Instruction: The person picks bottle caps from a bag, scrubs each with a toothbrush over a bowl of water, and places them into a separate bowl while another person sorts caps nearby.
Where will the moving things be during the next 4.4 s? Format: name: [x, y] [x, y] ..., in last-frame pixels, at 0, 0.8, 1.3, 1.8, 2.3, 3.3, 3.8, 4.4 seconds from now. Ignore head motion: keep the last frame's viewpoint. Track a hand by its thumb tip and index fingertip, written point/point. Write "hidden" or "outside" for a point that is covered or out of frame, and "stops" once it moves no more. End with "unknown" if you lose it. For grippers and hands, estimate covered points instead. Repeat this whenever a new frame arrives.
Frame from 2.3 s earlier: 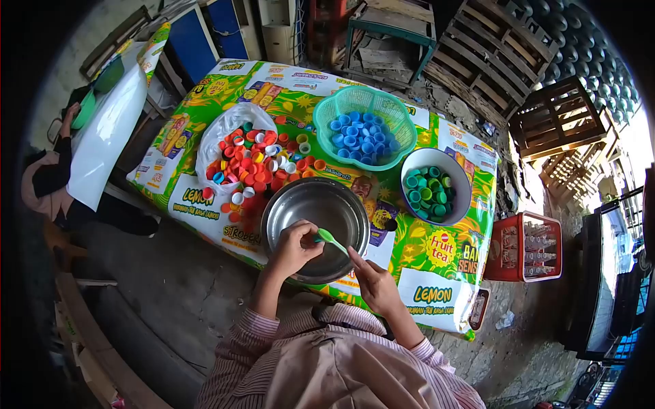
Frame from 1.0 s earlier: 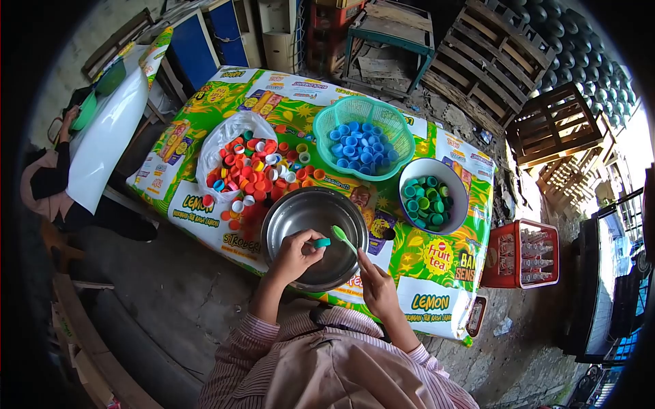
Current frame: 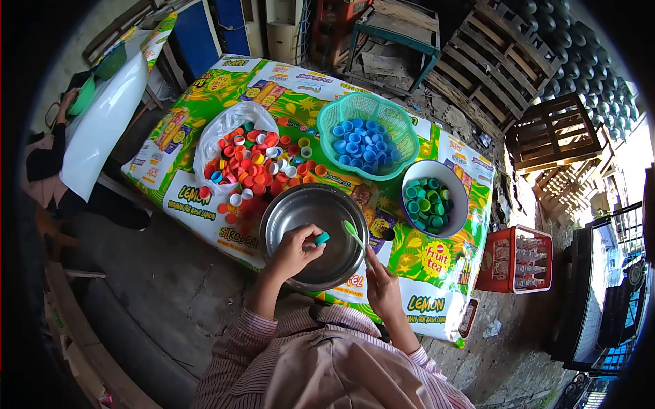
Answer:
green and white toothbrush: [357, 238] [351, 227] [464, 199] [438, 216] [400, 222] [399, 236] [407, 257] [403, 259]
teal bottle cap: [321, 238] [333, 257] hidden hidden hidden hidden hidden hidden
green bottle cap: hidden hidden hidden hidden hidden [312, 232] [318, 240] [327, 237]
left hand: [325, 247]/[321, 238] [335, 267]/[338, 245] [294, 237]/[293, 222] [221, 149]/[220, 142] [252, 144]/[250, 138] [312, 241]/[309, 226] [319, 247]/[325, 228] [325, 244]/[323, 238]
right hand: [368, 273]/[368, 248] [339, 261]/[335, 261] [438, 216]/[462, 207] [416, 242]/[438, 224] [384, 246]/[402, 224] [380, 259]/[395, 240] [387, 276]/[400, 259] [385, 279]/[398, 263]

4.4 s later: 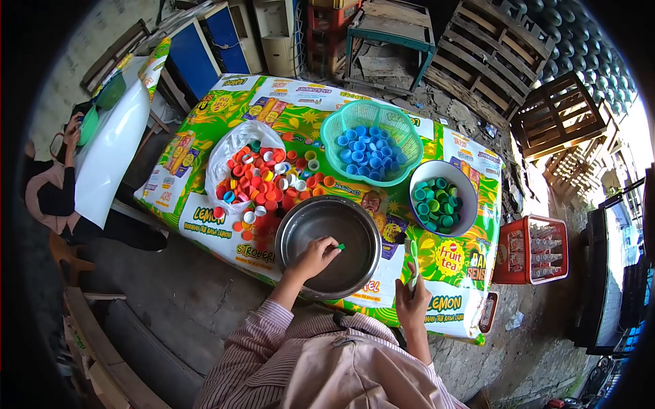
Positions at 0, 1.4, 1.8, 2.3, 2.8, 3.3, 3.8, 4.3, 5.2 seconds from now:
green and white toothbrush: [414, 262] [347, 241] [346, 246] [345, 251] [347, 247] [348, 261] [356, 258] [349, 257] [357, 249]
green bottle cap: [341, 246] [328, 239] [329, 239] [335, 251] [340, 250] [335, 248] stops
left hand: [339, 253]/[336, 248] [320, 242]/[322, 240] [322, 243]/[323, 242] [326, 251]/[329, 248] [334, 254]/[337, 249] [332, 255]/[332, 247] [334, 261]/[322, 218] [337, 259]/[316, 218] [329, 255]/[332, 238]
right hand: [399, 283]/[410, 266] [352, 278]/[352, 253] [356, 280]/[359, 254] [353, 285]/[355, 260] [354, 284]/[358, 258] [358, 294]/[360, 268] [366, 291]/[367, 266] [364, 288]/[362, 262] [375, 279]/[371, 254]

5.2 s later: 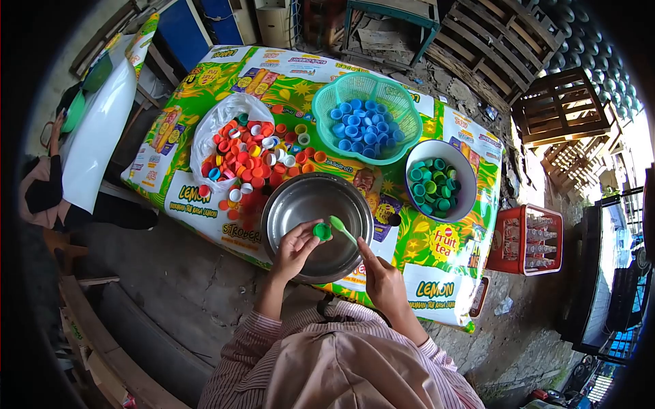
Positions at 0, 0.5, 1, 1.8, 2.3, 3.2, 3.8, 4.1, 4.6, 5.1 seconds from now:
green and white toothbrush: [347, 233] [332, 237] [329, 237] [350, 234] [334, 245] [422, 202] [406, 243] [417, 247] [415, 248] [349, 244]
light blue bottle cap: [215, 174] [215, 174] [215, 174] [215, 174] [215, 174] [201, 162] [321, 231] [324, 232] [325, 231] [333, 230]
left hand: [317, 239]/[321, 220] [309, 230]/[319, 214] [300, 218]/[321, 217] [322, 231]/[337, 238] [330, 247]/[342, 244] [197, 168]/[201, 168] [321, 238]/[327, 223] [322, 240]/[328, 226] [324, 239]/[328, 226] [326, 235]/[337, 230]
right hand: [366, 266]/[362, 239] [359, 266]/[353, 241] [355, 270]/[348, 246] [344, 267]/[354, 241] [341, 268]/[345, 260] [406, 231]/[423, 214] [393, 268]/[402, 252] [400, 273]/[410, 258] [399, 272]/[409, 258] [365, 273]/[367, 249]

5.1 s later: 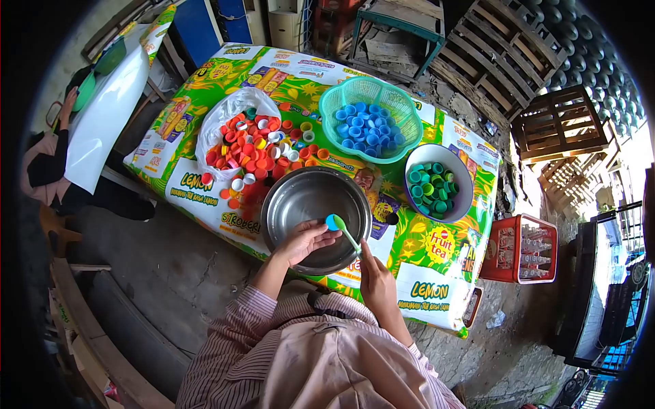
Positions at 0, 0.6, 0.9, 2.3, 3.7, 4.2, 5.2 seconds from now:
light blue bottle cap: [333, 222] [322, 225] [322, 225] [316, 224] [319, 223] [322, 220] [319, 215]
left hand: [325, 226]/[336, 223] [315, 229]/[316, 223] [314, 226]/[325, 219] [310, 226]/[313, 211] [310, 224]/[319, 213] [312, 217]/[322, 208] [312, 216]/[318, 206]
right hand: [362, 266]/[365, 240] [356, 261]/[354, 233] [357, 259]/[357, 232] [346, 269]/[349, 242] [349, 269]/[355, 241] [353, 265]/[361, 238] [349, 260]/[355, 232]

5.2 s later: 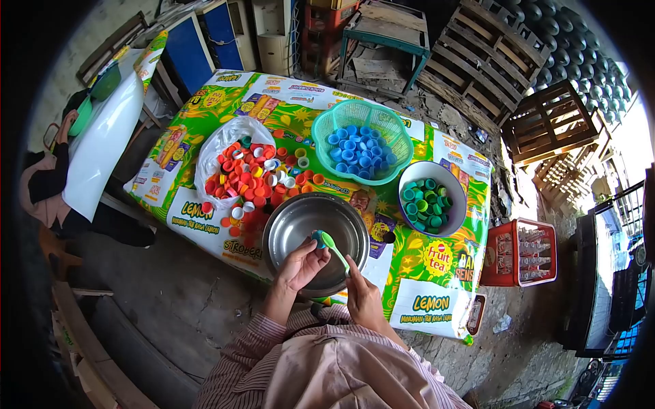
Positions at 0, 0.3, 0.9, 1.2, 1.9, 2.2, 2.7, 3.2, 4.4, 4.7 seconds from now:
green and white toothbrush: [337, 252] [334, 253] [330, 254] [331, 254] [339, 256] [345, 250] [335, 258] [343, 259] [356, 134] [324, 192]
light blue bottle cap: [318, 239] [315, 241] [316, 253] [320, 255] [321, 247] [325, 243] [318, 253] [321, 259] hidden hidden
left hand: [312, 241]/[317, 231] [305, 241]/[314, 231] [309, 245]/[321, 236] [306, 246]/[334, 244] [308, 239]/[330, 234] [312, 243]/[326, 232] [307, 254]/[316, 244] [313, 261]/[318, 251] [243, 208]/[243, 193] [230, 152]/[237, 145]
right hand: [349, 281]/[353, 254] [348, 283]/[351, 257] [344, 286]/[344, 262] [344, 285]/[342, 263] [354, 286]/[355, 261] [357, 281]/[359, 256] [350, 286]/[350, 263] [357, 287]/[356, 265] [346, 161]/[363, 141] [321, 211]/[328, 192]

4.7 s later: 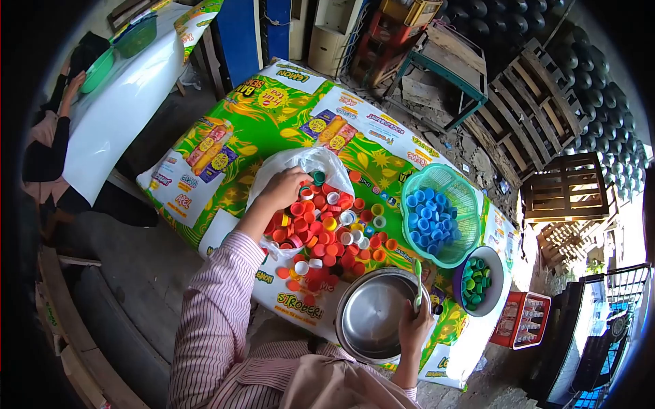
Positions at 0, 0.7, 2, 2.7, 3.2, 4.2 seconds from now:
green and white toothbrush: [419, 284] [433, 292] [461, 338] [422, 336] [417, 334] [424, 334]
teal bottle cap: [306, 182] [310, 191] [392, 330] [401, 332] [405, 337] [413, 340]
left hand: [299, 187]/[309, 182] [309, 201]/[308, 182] [385, 330]/[389, 320] [391, 325]/[393, 322] [392, 331]/[396, 329] [398, 334]/[403, 330]
right hand: [411, 300]/[425, 287] [421, 309]/[432, 297] [451, 352]/[460, 342] [423, 357]/[432, 340] [419, 354]/[426, 338] [423, 358]/[432, 341]

